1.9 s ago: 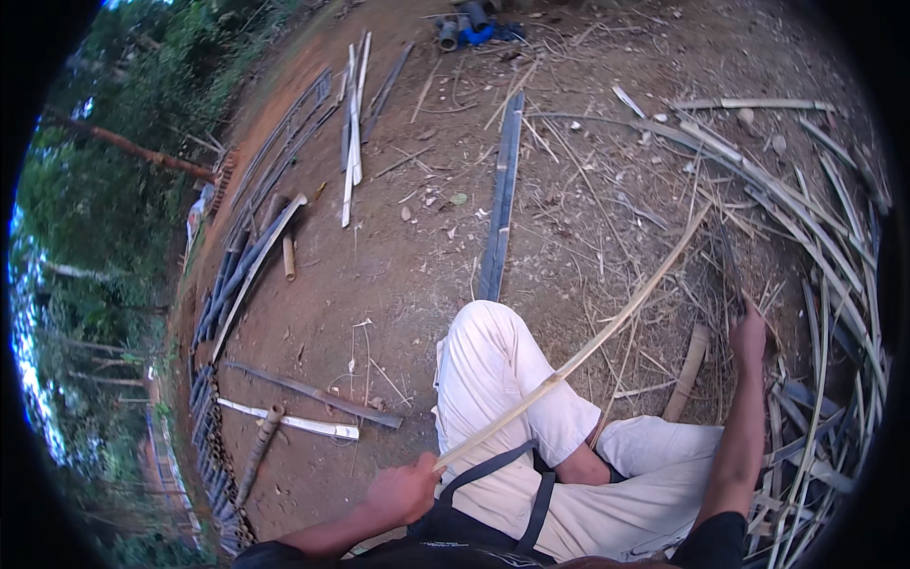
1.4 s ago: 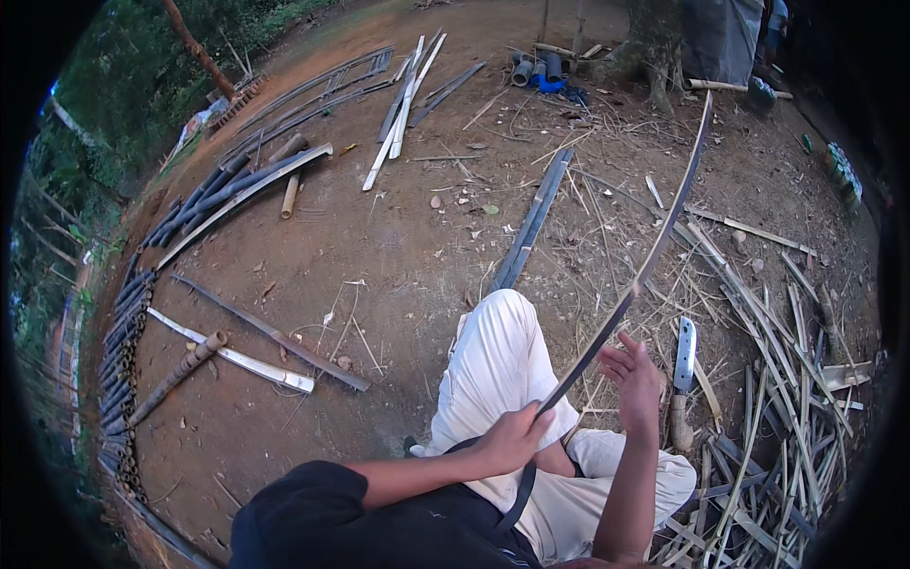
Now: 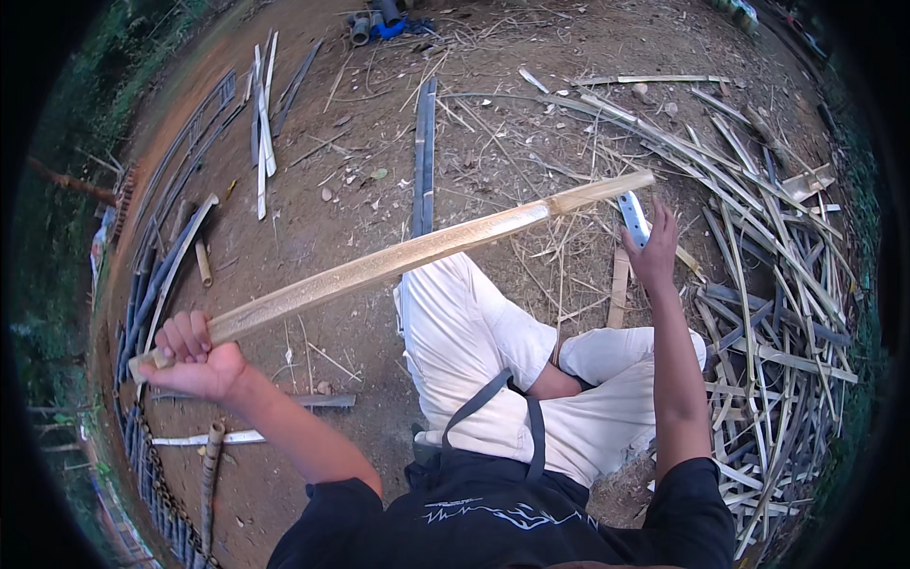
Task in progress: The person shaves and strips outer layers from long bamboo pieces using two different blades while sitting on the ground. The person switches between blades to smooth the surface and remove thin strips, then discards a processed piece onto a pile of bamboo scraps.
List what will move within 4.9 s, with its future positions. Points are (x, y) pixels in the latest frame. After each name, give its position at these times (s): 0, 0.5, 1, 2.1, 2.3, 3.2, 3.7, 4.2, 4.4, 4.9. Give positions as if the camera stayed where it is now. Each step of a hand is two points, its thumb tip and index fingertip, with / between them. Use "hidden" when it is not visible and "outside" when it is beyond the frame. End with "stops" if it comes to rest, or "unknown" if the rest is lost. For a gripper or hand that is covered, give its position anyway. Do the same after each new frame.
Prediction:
long flat bamboo slat: (412, 253) (439, 235) (455, 269) (442, 269) (446, 259) (445, 254) (442, 257) (444, 252) (440, 255) (440, 247)
cleaver with wooden knob handle: (637, 228) (642, 243) (630, 211) (540, 255) (583, 221) (564, 223) (542, 239) (593, 196) (560, 207) (604, 189)
left hand: (136, 357)/(172, 355) (195, 358)/(259, 326) (210, 473)/(237, 352) (199, 441)/(241, 359) (191, 427)/(235, 351) (188, 417)/(235, 346) (183, 420)/(226, 352) (173, 405)/(221, 341) (172, 408)/(220, 347) (169, 397)/(220, 338)
right hand: (632, 234)/(657, 206) (644, 285)/(656, 272) (613, 264)/(629, 258) (563, 293)/(576, 285) (577, 268)/(589, 265) (567, 274)/(579, 271) (568, 270)/(580, 265) (592, 243)/(601, 242) (577, 251)/(586, 245) (602, 230)/(610, 231)

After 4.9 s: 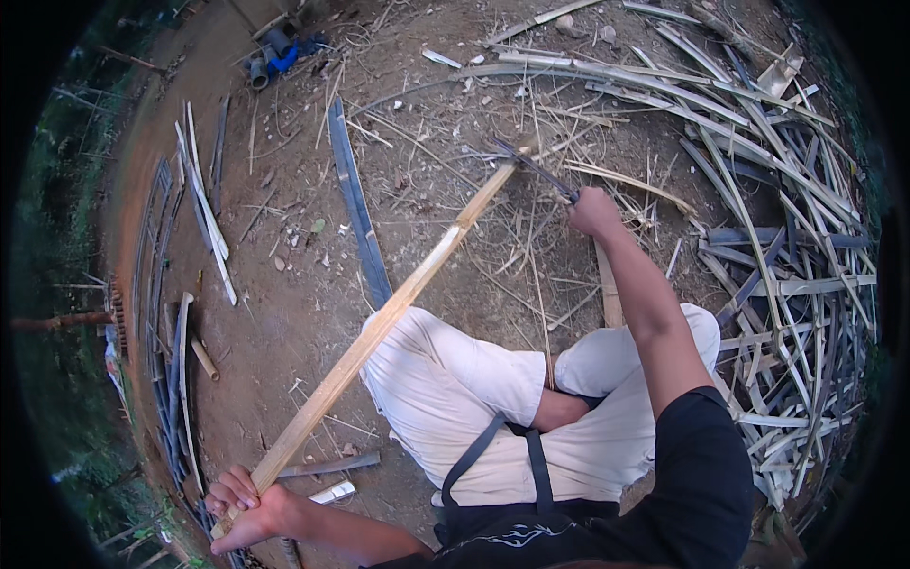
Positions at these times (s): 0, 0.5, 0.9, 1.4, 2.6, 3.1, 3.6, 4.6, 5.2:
long flat bamboo slat: (384, 321) (385, 320) (383, 336) (410, 422) (463, 362) (462, 352) (461, 331) (419, 324) (360, 362)
cleaver with wooden knob handle: (552, 178) (551, 177) (482, 294) (460, 380) (524, 281) (581, 226) (581, 201) (598, 189) (605, 210)
left hand: (211, 555)/(222, 503) (207, 554)/(217, 500) outside/(227, 523) outside/(260, 565) outside outside outside outside/(207, 537) (168, 548)/(180, 504)
right hand: (569, 212)/(579, 208) (564, 209)/(575, 210) (526, 317)/(533, 297) (523, 390)/(534, 378) (587, 297)/(592, 287) (614, 268)/(620, 262) (615, 239)/(619, 236) (615, 223)/(624, 219) (643, 255)/(648, 246)

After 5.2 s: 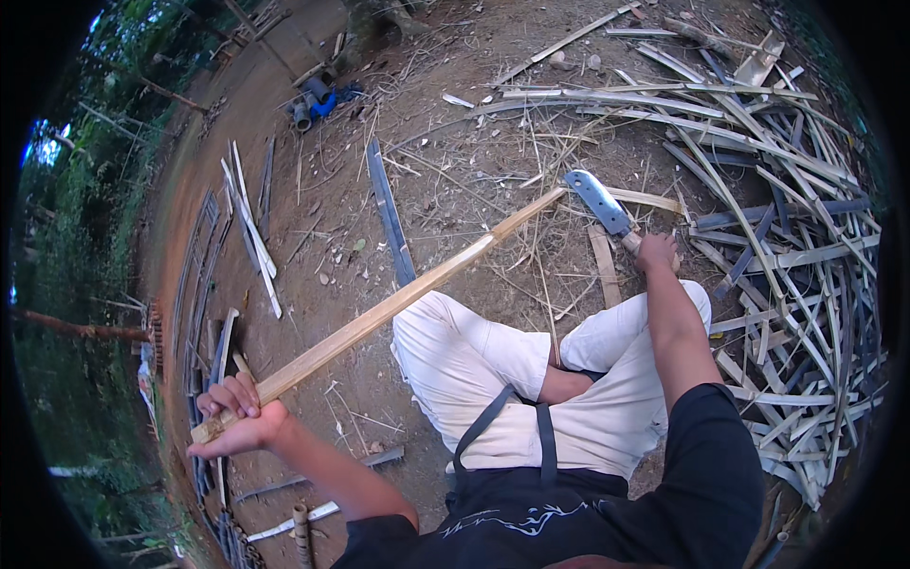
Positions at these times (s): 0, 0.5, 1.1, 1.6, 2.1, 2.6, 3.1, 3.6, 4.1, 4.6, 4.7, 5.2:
long flat bamboo slat: (391, 306) (374, 318) (371, 295) (380, 313) (391, 335) (395, 332) (405, 311) (415, 295) (406, 298) (402, 294) (403, 293) (410, 276)
cleaver with wooden knob handle: (610, 215) (613, 215) (603, 200) (450, 321) (503, 282) (566, 228) (608, 211) (596, 204) (479, 280) (518, 251) (532, 240) (578, 213)
left hand: (184, 448)/(213, 404) (183, 449)/(211, 403) (160, 444)/(188, 394) (196, 478)/(231, 434) (214, 493)/(254, 461) (214, 491)/(254, 464) (203, 470)/(243, 448) (194, 449)/(229, 436) (204, 471)/(225, 428) (207, 461)/(227, 421) (203, 459)/(223, 422) (207, 439)/(232, 408)
right hand: (647, 252)/(652, 245) (644, 256)/(648, 243) (613, 228)/(628, 229) (502, 343)/(517, 320) (561, 304)/(570, 291) (601, 257)/(606, 247) (623, 230)/(626, 224) (608, 227)/(617, 222) (530, 299)/(541, 286) (558, 272)/(566, 262) (563, 264)/(572, 256) (586, 246)/(595, 240)

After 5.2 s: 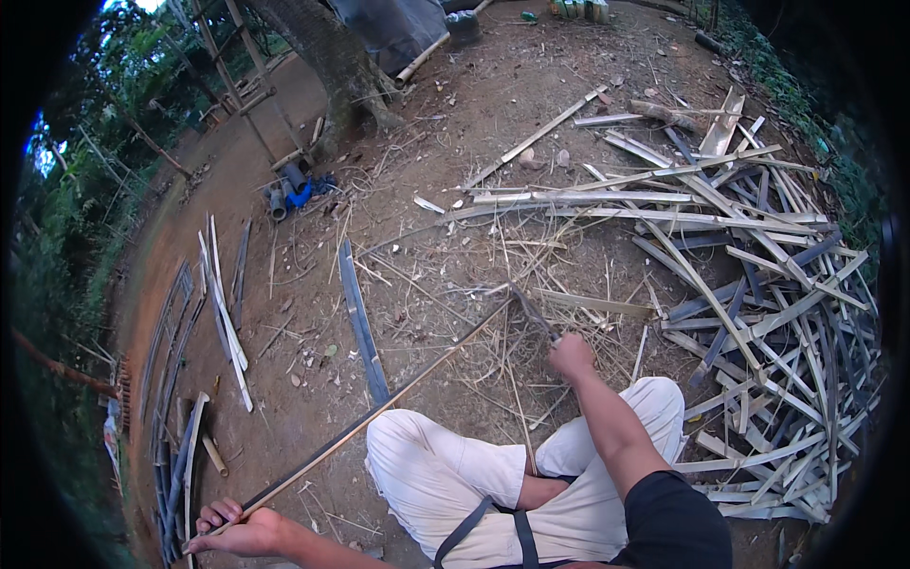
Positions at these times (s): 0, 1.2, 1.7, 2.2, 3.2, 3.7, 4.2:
long flat bamboo slat: (377, 410) hidden (399, 394) (412, 376) (465, 458) (473, 452) (470, 460)
cleaver with wooden knob handle: (542, 321) (507, 429) (507, 429) (507, 429) (573, 321) (495, 486) (511, 426)
right hand: (552, 354)/(561, 347) (484, 446)/(473, 399) (388, 415)/(406, 427) (425, 354)/(417, 379) (592, 347)/(604, 339) (549, 483)/(553, 470) (564, 411)/(565, 403)

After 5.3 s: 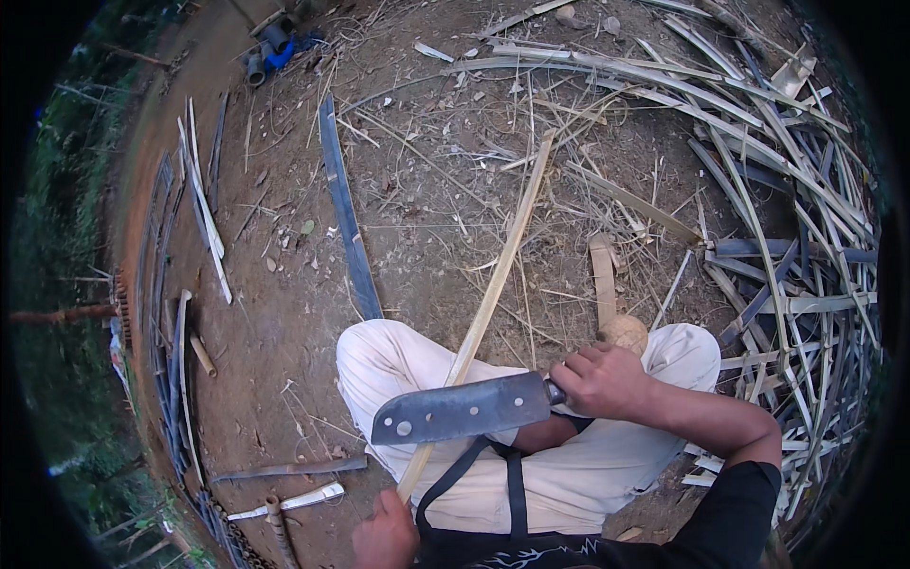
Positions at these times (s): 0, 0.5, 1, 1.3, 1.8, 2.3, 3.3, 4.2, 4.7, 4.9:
cleaver with wooden knob handle: (498, 403) (534, 306) (576, 171) (578, 169) (576, 184) (478, 399) (557, 262) (577, 177) (587, 164) (552, 194)
left hand: (408, 512)/(393, 504) (407, 509)/(391, 506) (398, 504)/(384, 500) (394, 502)/(380, 496) (388, 497)/(372, 492) (422, 503)/(411, 502) (432, 513)/(427, 520) (409, 503)/(408, 512) (404, 500)/(404, 510) (406, 493)/(405, 504)
right hand: (570, 368)/(574, 362) (593, 293)/(598, 289) (612, 198)/(616, 196) (618, 193)/(619, 190) (617, 196)/(620, 191) (550, 387)/(557, 378) (597, 289)/(604, 288) (617, 203)/(618, 197) (617, 195)/(617, 188) (606, 203)/(606, 197)

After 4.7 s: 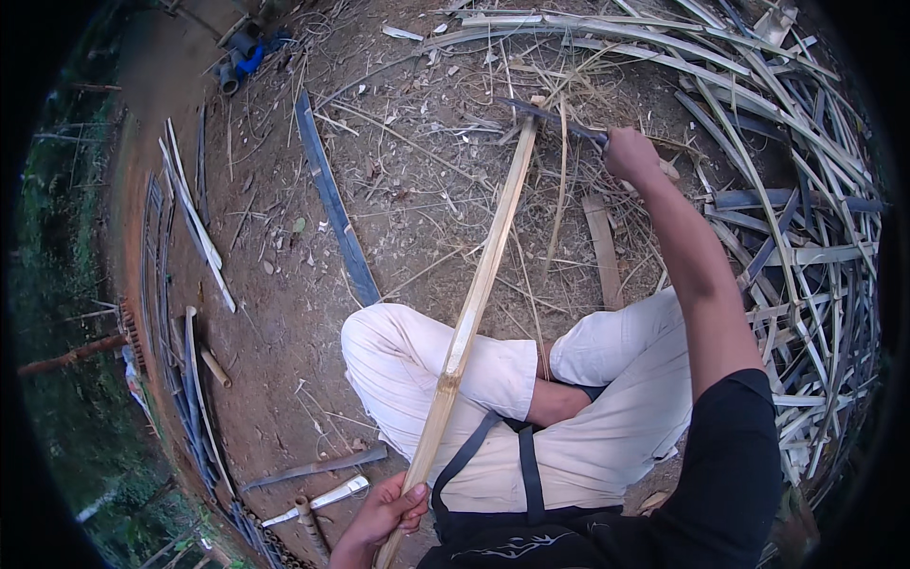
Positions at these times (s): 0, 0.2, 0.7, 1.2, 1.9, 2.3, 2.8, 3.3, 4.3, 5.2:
long flat bamboo slat: (464, 334) (464, 334) (467, 332) (461, 345) (463, 352) (476, 357) (497, 358) (533, 376) (520, 348) (511, 335)
cleaver with wooden knob handle: (573, 127) (540, 162) (570, 123) (584, 143) (554, 194) (550, 182) (495, 387) (533, 392) (631, 167) (612, 127)
left hand: (423, 488)/(423, 499) (424, 482)/(424, 493) (427, 480)/(426, 490) (422, 495)/(419, 505) (420, 505)/(417, 514) (424, 506)/(422, 514) (452, 506)/(452, 512) (504, 473)/(516, 457) (475, 487)/(487, 481) (457, 492)/(468, 491)
right hand: (607, 155)/(606, 149) (597, 165)/(596, 158) (610, 152)/(609, 149) (622, 170)/(623, 166) (607, 200)/(608, 194) (598, 209)/(599, 200) (559, 392)/(559, 375) (579, 406)/(600, 377) (653, 216)/(668, 209) (640, 158)/(656, 154)

